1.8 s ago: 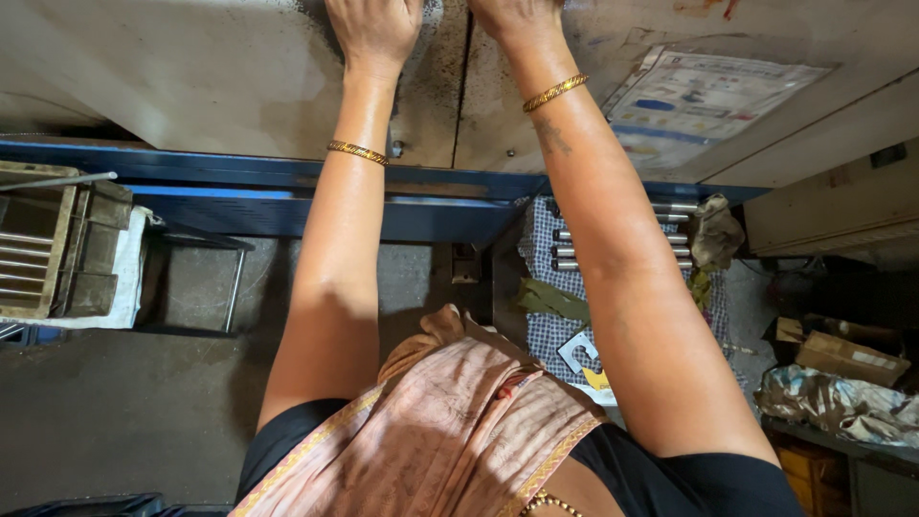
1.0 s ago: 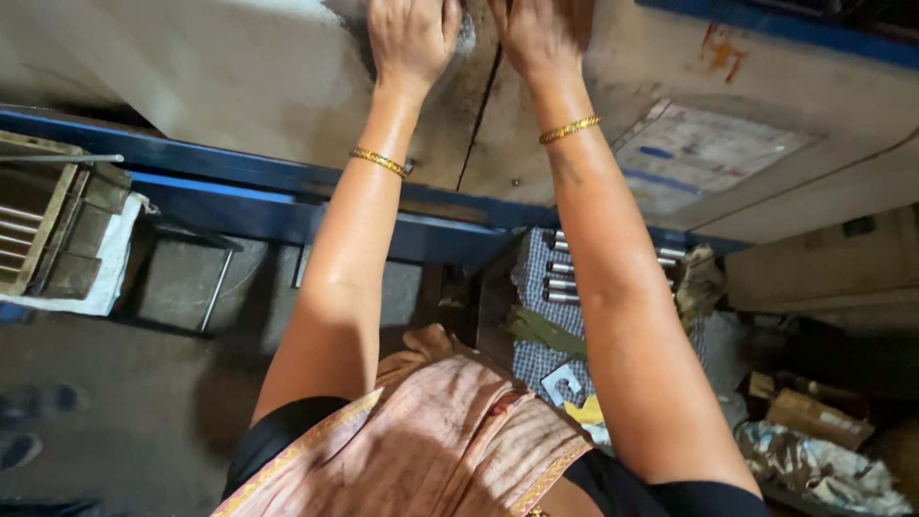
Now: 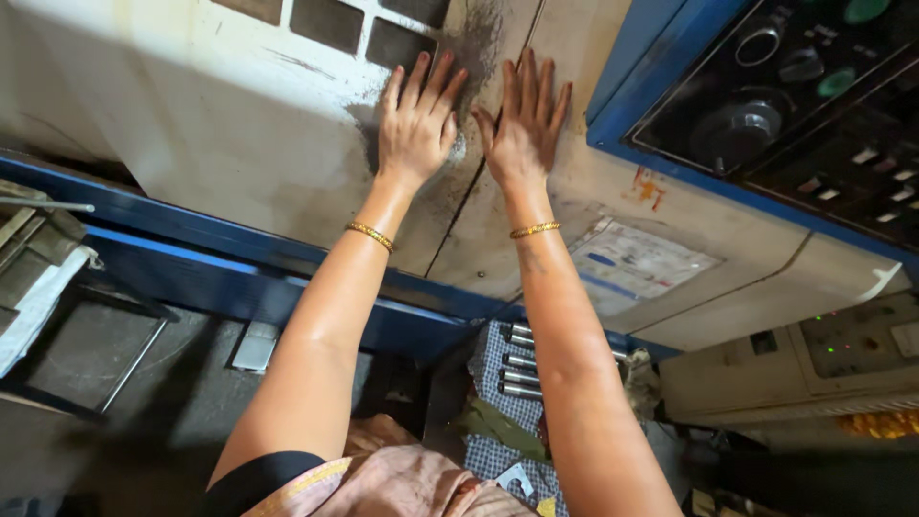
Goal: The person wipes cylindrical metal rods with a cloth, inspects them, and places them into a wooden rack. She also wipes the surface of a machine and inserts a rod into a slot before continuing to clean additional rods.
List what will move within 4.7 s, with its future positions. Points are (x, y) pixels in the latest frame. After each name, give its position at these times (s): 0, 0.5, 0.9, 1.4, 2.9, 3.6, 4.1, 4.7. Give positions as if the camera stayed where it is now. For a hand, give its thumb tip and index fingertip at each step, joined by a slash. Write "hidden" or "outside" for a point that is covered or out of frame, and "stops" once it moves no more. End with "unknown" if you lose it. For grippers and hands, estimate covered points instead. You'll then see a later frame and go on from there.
left hand: (453, 114)/(460, 69) (455, 115)/(463, 69) (457, 114)/(464, 70) (457, 113)/(463, 69) (455, 113)/(461, 69) (455, 114)/(462, 70) (445, 117)/(453, 72) (428, 123)/(434, 83)

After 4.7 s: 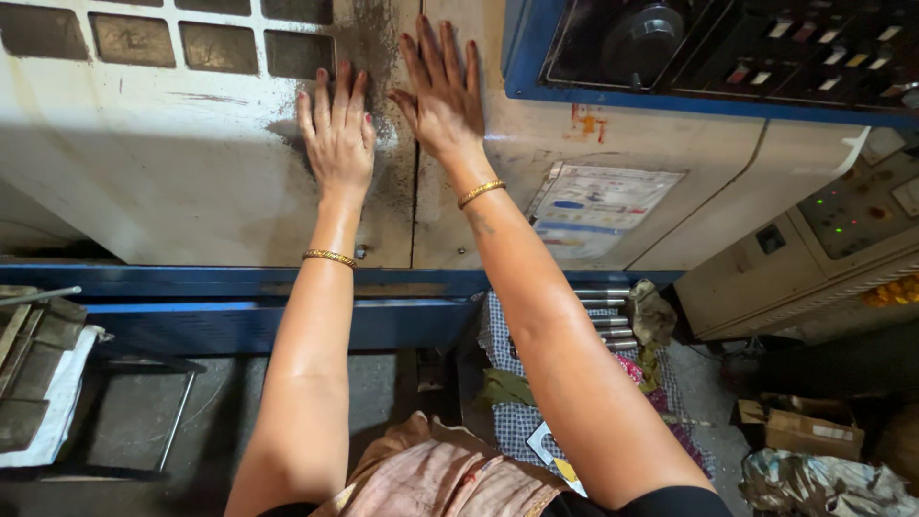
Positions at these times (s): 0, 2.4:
sliding machine door with grid window: (208, 136) (153, 219)
left hand: (366, 116)/(359, 74) (219, 183)/(209, 147)

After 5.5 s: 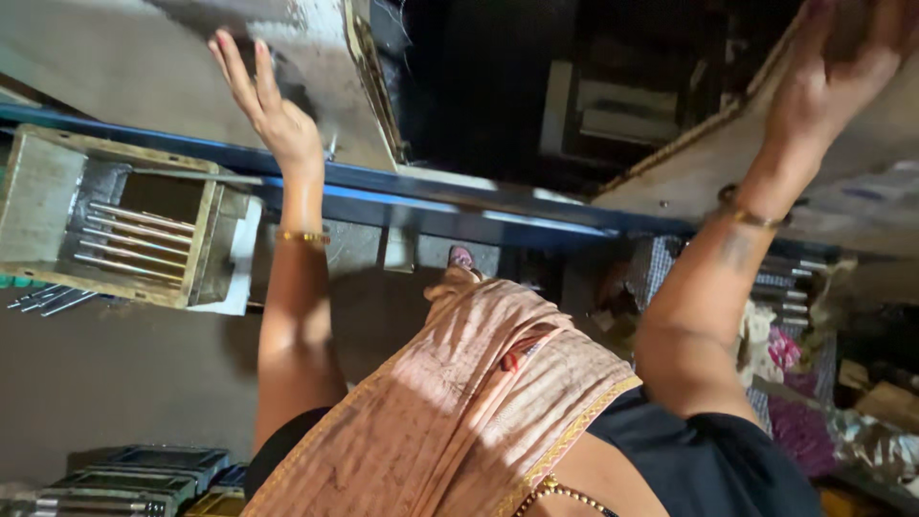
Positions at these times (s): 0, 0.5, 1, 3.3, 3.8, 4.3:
sliding machine door with grid window: (194, 72) (222, 100) stops
shiny machined steel rod: hidden outside outside (655, 390) (718, 411) (724, 383)
left hand: (267, 89)/(258, 33) (266, 104)/(266, 73) (267, 111)/(269, 83) unknown
right hand: (825, 4)/outside outside outside (636, 396)/(641, 385) (700, 383)/(712, 391) (707, 332)/(754, 321)

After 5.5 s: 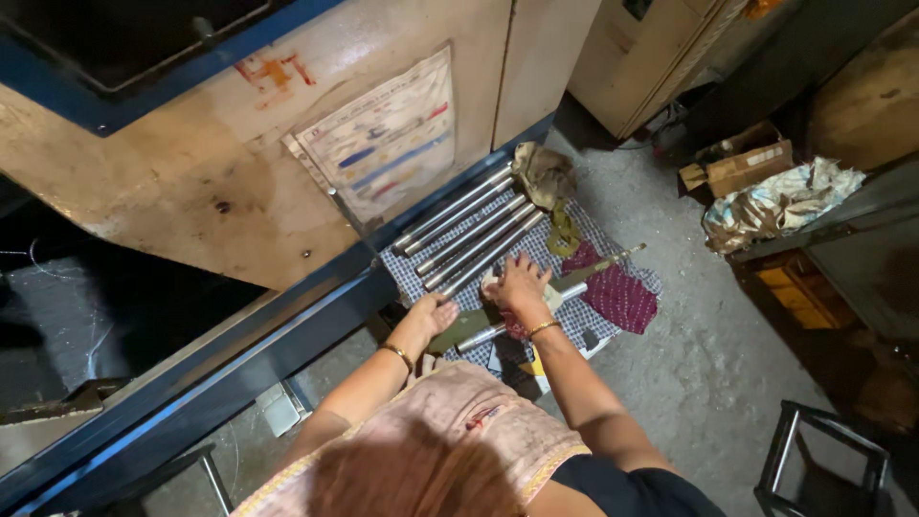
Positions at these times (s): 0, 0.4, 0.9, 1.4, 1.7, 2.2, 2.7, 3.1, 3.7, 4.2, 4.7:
dark metal rod with bright ends: (492, 256) (495, 254) (567, 213) (431, 228) (335, 289) (267, 330) (238, 240) (150, 146) (138, 140) (142, 146) (135, 144)
left hand: (452, 285)/(463, 287) (503, 268)/(497, 259) (446, 314)/(459, 306) (316, 351)/(310, 318) (198, 411)/(188, 377) (174, 425)/(146, 406) (36, 359)/outside outside outside outside outside
right hand: (486, 289)/(504, 256) (506, 246)/(496, 227) (551, 217)/(565, 202) (423, 254)/(409, 229) (337, 290)/(315, 286) (234, 399)/(205, 363) (133, 304)/(132, 277) (18, 191)/(7, 161) (17, 158)/(5, 137) (25, 156)/(15, 144) (10, 154)/(1, 142)

